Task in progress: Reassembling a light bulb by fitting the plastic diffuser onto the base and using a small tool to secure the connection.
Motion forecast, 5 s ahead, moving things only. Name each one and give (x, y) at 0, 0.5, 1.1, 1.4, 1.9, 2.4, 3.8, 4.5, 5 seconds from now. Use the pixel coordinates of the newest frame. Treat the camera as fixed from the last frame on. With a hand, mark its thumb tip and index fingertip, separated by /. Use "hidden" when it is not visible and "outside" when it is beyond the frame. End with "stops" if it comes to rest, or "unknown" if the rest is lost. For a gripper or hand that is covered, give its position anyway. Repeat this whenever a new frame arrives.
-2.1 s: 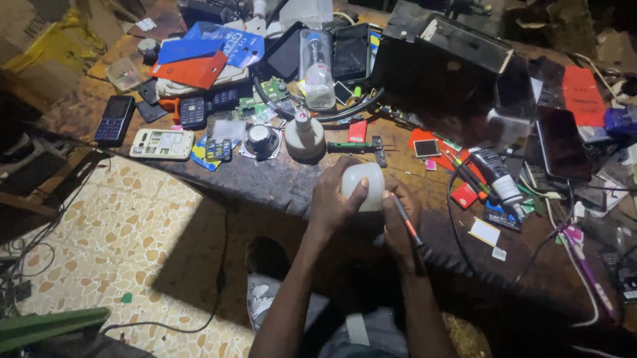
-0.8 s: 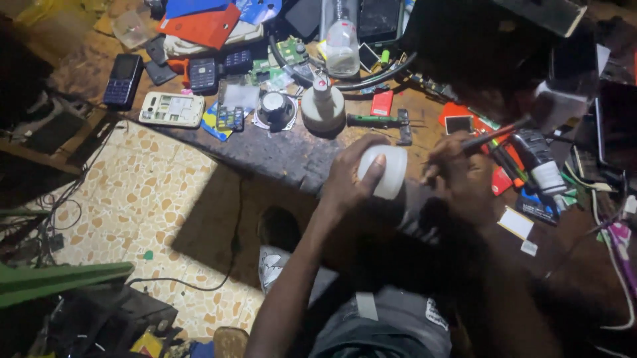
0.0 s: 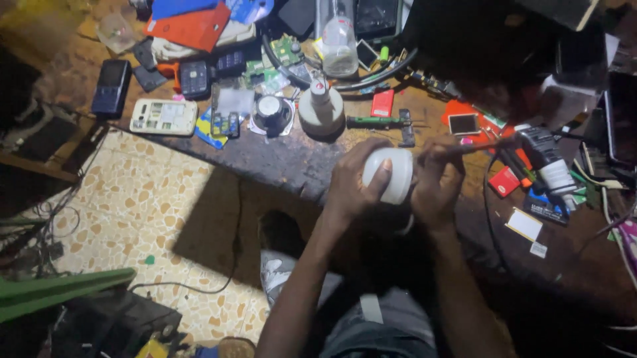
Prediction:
black and orange screwdriver: (468, 149) (466, 155) (474, 144) (470, 170) (471, 177) (469, 162) (484, 205) (486, 235) (473, 209)
left hand: (390, 161)/(392, 140) (389, 156)/(390, 137) (390, 158)/(393, 141) (390, 160)/(393, 140) (390, 159)/(393, 140) (388, 150)/(394, 136) (403, 187)/(398, 153) (394, 184)/(390, 158) (395, 186)/(393, 158)
right hand: (439, 145)/(420, 157) (445, 158)/(419, 169) (449, 140)/(424, 154) (444, 164)/(420, 181) (443, 170)/(419, 181) (447, 161)/(422, 170) (456, 193)/(432, 196) (433, 236)/(430, 230) (448, 198)/(437, 200)

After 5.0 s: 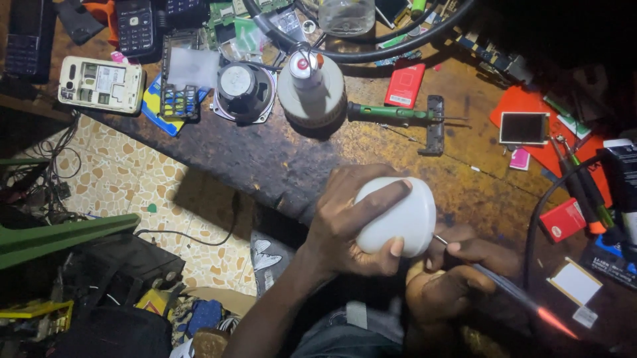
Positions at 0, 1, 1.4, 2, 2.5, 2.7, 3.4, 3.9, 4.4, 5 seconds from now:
white plastic bulb diffuser: (397, 216) (398, 223) (396, 231) (397, 227) (395, 226) (394, 227) (398, 223) (396, 224) (394, 227) (393, 229)
black and orange screwdriver: (518, 293) (525, 270) (526, 263) (532, 273) (527, 281) (529, 282) (530, 272) (514, 265) (510, 280) (508, 264)
left hand: (402, 241)/(406, 189) (394, 244)/(408, 196) (393, 239)/(409, 198) (392, 227)/(409, 190) (392, 227)/(406, 186) (392, 226)/(406, 187) (390, 216)/(408, 178) (397, 207)/(408, 179) (393, 206)/(401, 185) (394, 211)/(404, 183)
right hand: (481, 277)/(463, 249) (486, 264)/(455, 254) (496, 260)/(452, 247) (499, 259)/(460, 242) (486, 265)/(452, 243) (492, 268)/(446, 254) (489, 259)/(456, 241) (489, 246)/(453, 231) (466, 250)/(435, 248) (468, 236)/(443, 236)

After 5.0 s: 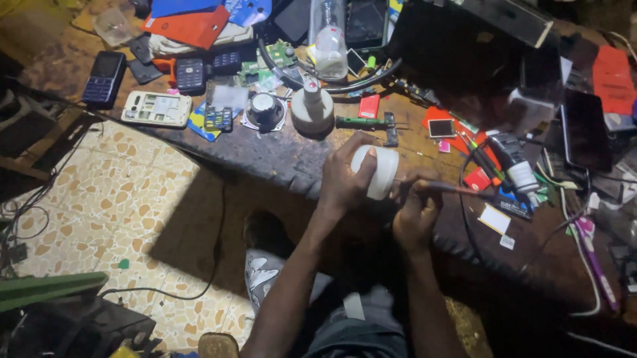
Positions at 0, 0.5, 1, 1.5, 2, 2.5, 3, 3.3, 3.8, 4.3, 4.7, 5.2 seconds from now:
white plastic bulb diffuser: (376, 171) (376, 173) (375, 175) (374, 174) (374, 174) (374, 175) (376, 173) (368, 170) (363, 164) stops
black and orange screwdriver: (446, 188) (442, 187) (427, 212) (431, 216) (404, 164) (422, 150) (425, 154) (405, 143) (399, 140) (393, 137) (389, 134) (389, 134)
clear plastic bottle with blue cap: (327, 38) (327, 38) (327, 38) (327, 38) (327, 38) (327, 38) (327, 38) (327, 38) (327, 38) (337, 32) (463, 127) (445, 137)
left hand: (376, 152)/(379, 146) (375, 154)/(380, 146) (375, 156)/(379, 146) (372, 156)/(377, 146) (373, 155)/(377, 143) (377, 164)/(375, 145) (375, 163)/(376, 142) (369, 158)/(370, 140) (358, 152)/(357, 138) (356, 153)/(357, 141) (352, 150)/(361, 140) (354, 150)/(362, 140)
right hand: (420, 174)/(407, 182) (424, 169)/(406, 169) (407, 180)/(402, 184) (409, 195)/(393, 203) (388, 183)/(382, 175) (397, 155)/(385, 166) (396, 168)/(388, 157) (394, 144)/(397, 168) (382, 71)/(393, 74) (362, 40)/(378, 25) (511, 112)/(495, 94) (496, 126)/(489, 101)

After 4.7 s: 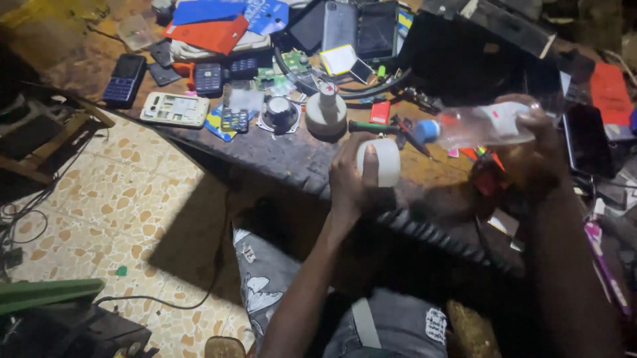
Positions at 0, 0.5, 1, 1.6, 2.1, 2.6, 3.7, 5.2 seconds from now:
clear plastic bottle with blue cap: (480, 125) (464, 136) (461, 140) (463, 140) (460, 139) (464, 155) (350, 31) (318, 49)
right hand: (519, 117)/(503, 101) (506, 129)/(498, 107) (502, 131)/(493, 108) (502, 134)/(494, 113) (500, 134)/(493, 116) (509, 146)/(495, 128) (346, 78)/(350, 37) (562, 220)/(558, 228)

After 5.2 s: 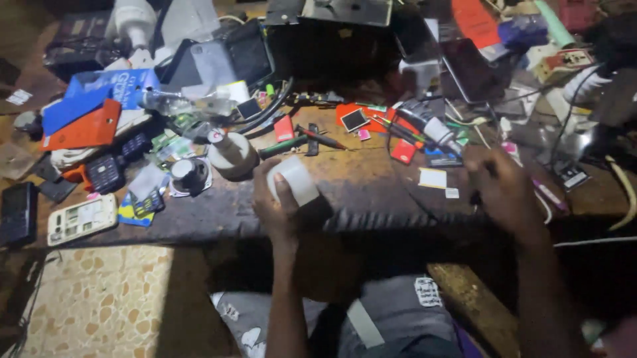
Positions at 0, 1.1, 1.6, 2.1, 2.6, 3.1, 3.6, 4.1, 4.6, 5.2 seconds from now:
purple toothbrush: (538, 185) hidden (337, 195) (329, 202) (315, 194) (315, 179) (308, 174) (331, 180) (331, 164) (337, 169)
left hand: (278, 177)/(280, 164) (283, 172)/(280, 160) (283, 174)/(275, 162) (287, 174)/(278, 159) (285, 169)/(279, 154) (296, 177)/(286, 160) (289, 176)/(284, 161) (272, 181)/(278, 165) (280, 179)/(284, 166) (297, 192)/(290, 170)
right hand: (472, 161)/(473, 169) (539, 194)/(535, 198) (347, 218)/(342, 179) (338, 227)/(328, 189) (323, 209)/(308, 169) (325, 202)/(310, 164) (317, 198)/(306, 157) (335, 198)/(328, 167) (321, 182)/(314, 181) (322, 189)/(325, 212)

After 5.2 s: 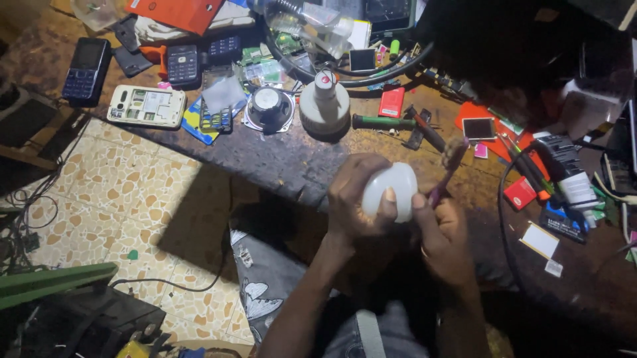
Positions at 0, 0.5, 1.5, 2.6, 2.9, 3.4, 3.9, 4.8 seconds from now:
white plastic bulb diffuser: (391, 192) (390, 188) (398, 206) (389, 205) (388, 208) (392, 211) (397, 210) (397, 209)
purple toothbrush: (443, 181) (434, 205) (455, 243) (416, 233) (416, 229) (420, 223) (475, 218) (450, 193)
left hand: (394, 194)/(391, 162) (387, 188)/(386, 165) (410, 225)/(401, 180) (407, 236)/(398, 194) (403, 247)/(402, 207) (402, 246)/(403, 216) (403, 243)/(411, 228) (403, 238)/(415, 232)
right hand: (416, 197)/(405, 222) (405, 221)/(399, 219) (450, 267)/(463, 224) (413, 262)/(418, 232) (415, 263)/(419, 223) (418, 256)/(421, 216) (449, 231)/(433, 225) (418, 218)/(413, 216)

